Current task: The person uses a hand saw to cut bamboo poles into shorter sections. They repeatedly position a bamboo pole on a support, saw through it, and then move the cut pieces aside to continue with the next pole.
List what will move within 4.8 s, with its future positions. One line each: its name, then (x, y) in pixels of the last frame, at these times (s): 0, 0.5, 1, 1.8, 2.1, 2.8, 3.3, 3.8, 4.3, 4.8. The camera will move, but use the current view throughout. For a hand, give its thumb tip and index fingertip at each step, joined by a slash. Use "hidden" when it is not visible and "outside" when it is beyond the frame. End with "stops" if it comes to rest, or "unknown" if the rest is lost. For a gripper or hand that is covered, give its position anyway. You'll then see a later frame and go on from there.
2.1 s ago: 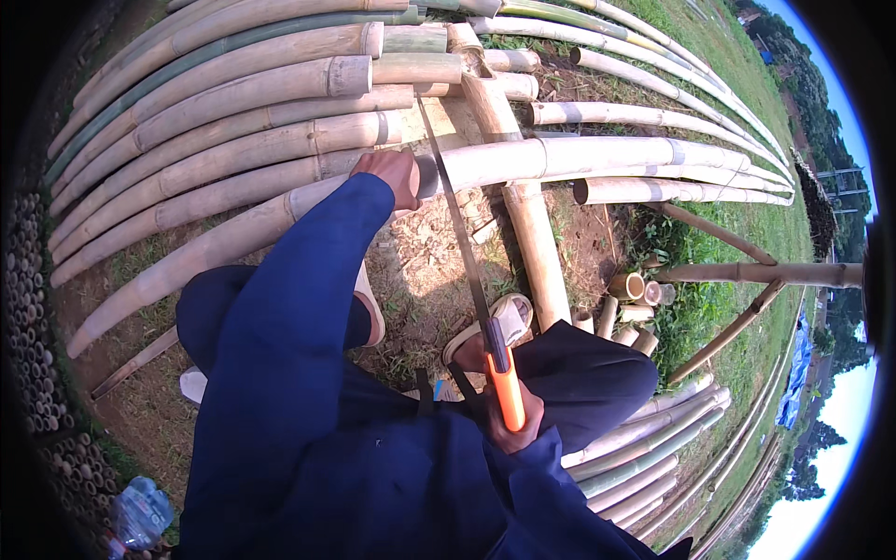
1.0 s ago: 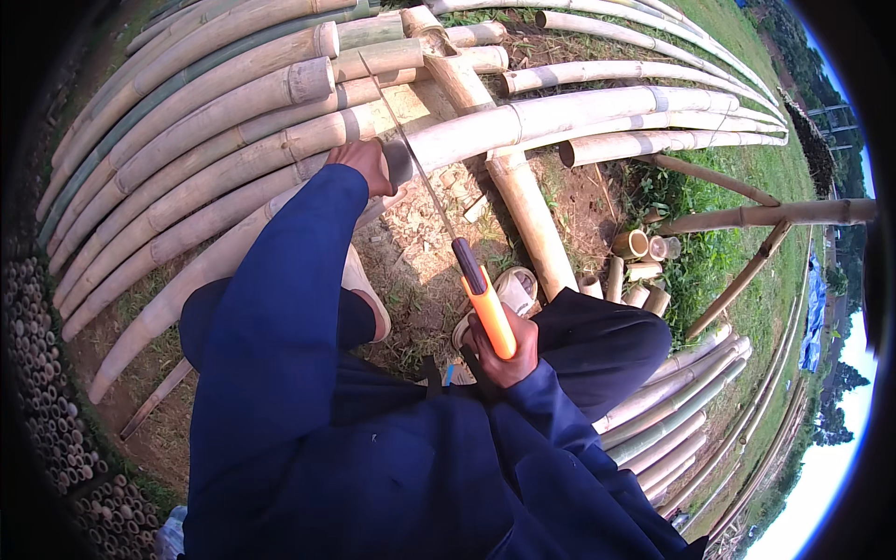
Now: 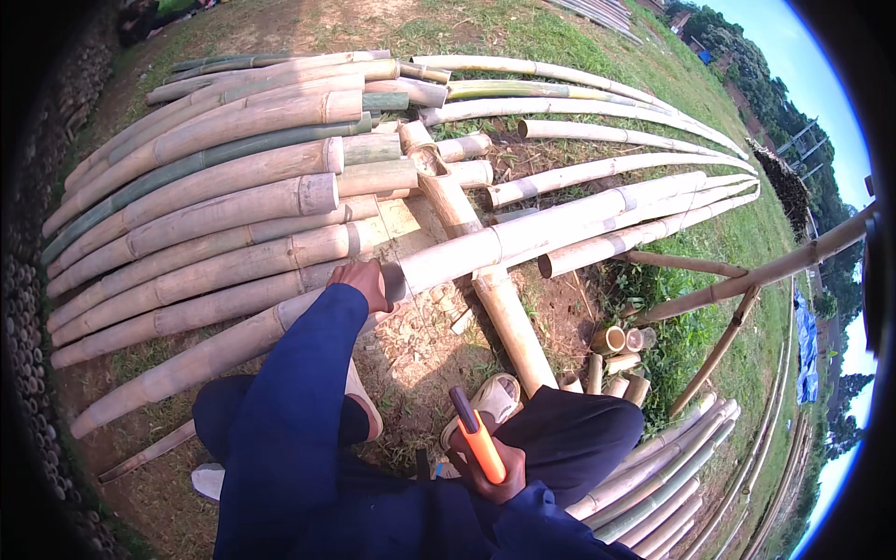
hand saw with orange handle: (459, 402) (441, 343) (449, 353) (438, 329) (441, 331) (473, 402) (478, 408) (451, 359) (437, 323) (444, 345)
right hand: (466, 449)/(468, 438) (458, 425)/(465, 421) (462, 426)/(465, 416) (453, 395)/(453, 380) (451, 392)/(454, 382) (471, 439)/(471, 431) (473, 438)/(473, 427) (463, 427)/(466, 426) (454, 408)/(458, 411) (456, 416)/(459, 412)

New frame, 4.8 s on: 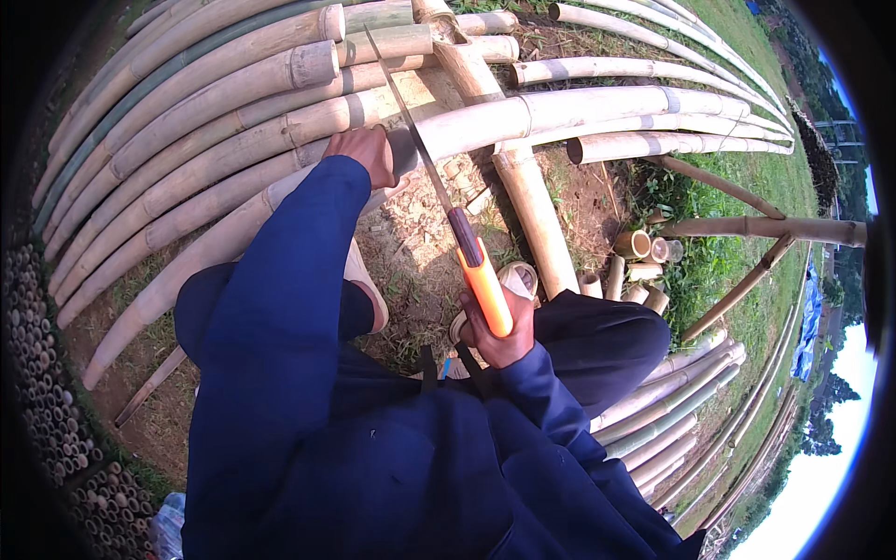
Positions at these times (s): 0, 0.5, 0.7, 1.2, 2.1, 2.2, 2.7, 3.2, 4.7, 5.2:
hand saw with orange handle: (461, 224) (481, 273) (472, 258) (450, 193) (466, 228) (441, 185) (447, 198) (468, 240) (484, 285) (462, 223)
right hand: (471, 309)/(475, 305) (480, 331)/(483, 325) (481, 323)/(481, 321) (465, 293)/(470, 296) (476, 310)/(478, 307) (460, 279)/(470, 290) (462, 294)/(469, 298) (472, 314)/(476, 312) (482, 339)/(483, 325) (475, 322)/(478, 315)

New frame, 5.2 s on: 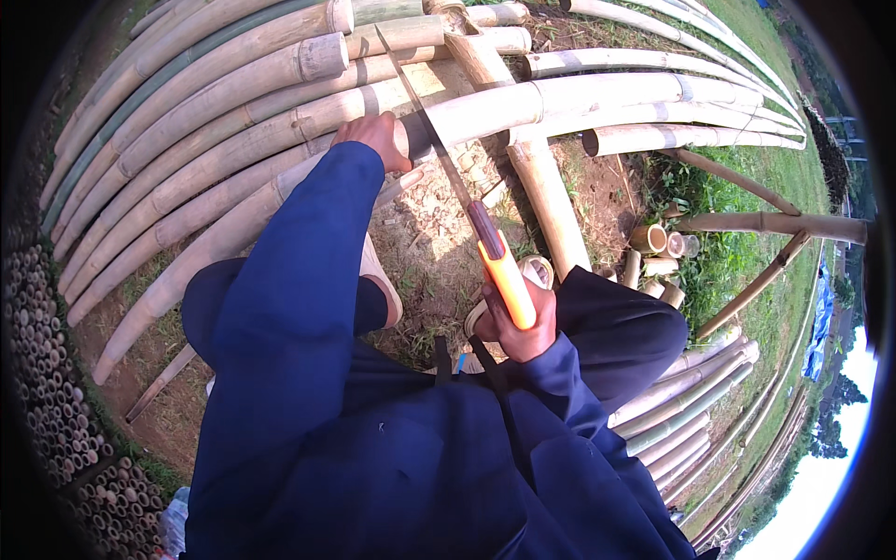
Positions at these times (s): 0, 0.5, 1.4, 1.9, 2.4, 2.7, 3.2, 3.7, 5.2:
hand saw with orange handle: (477, 216) (470, 220) (493, 256) (557, 249) (559, 233) (557, 258) (557, 290) (562, 302) (543, 194)
long pale bamboo pole with dark band: (442, 125) (445, 126) (446, 131) (512, 117) (518, 114) (506, 121) stops
left hand: (402, 164)/(384, 133) (397, 165)/(383, 126) (400, 171)/(385, 137) (454, 154)/(440, 125) (467, 150)/(449, 120) (402, 67)/(399, 60) (425, 44)/(444, 33) (425, 50)/(433, 47) (445, 165)/(431, 126)
right hand: (492, 317)/(495, 311) (489, 318)/(492, 312) (500, 326)/(502, 314) (555, 328)/(556, 310) (558, 305)/(561, 294) (560, 325)/(560, 315) (556, 349)/(561, 330) (563, 352)/(568, 341) (553, 266)/(555, 256)

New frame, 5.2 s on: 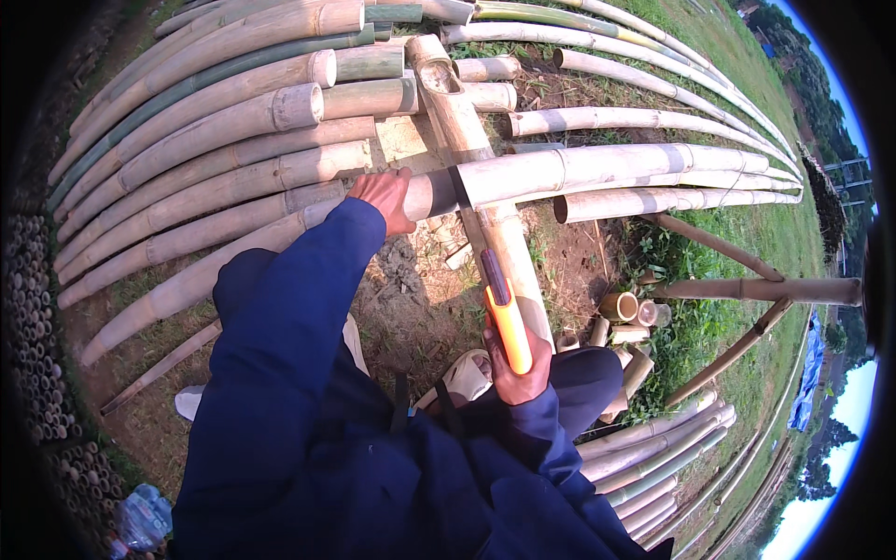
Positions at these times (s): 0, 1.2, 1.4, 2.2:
hand saw with orange handle: (490, 266) (530, 343) (504, 253) (536, 354)
left hand: (407, 227)/(398, 186) (421, 217)/(411, 180) stops
right hand: (492, 339)/(496, 329) (517, 384)/(522, 358) (507, 343)/(512, 324) (524, 386)/(528, 361)

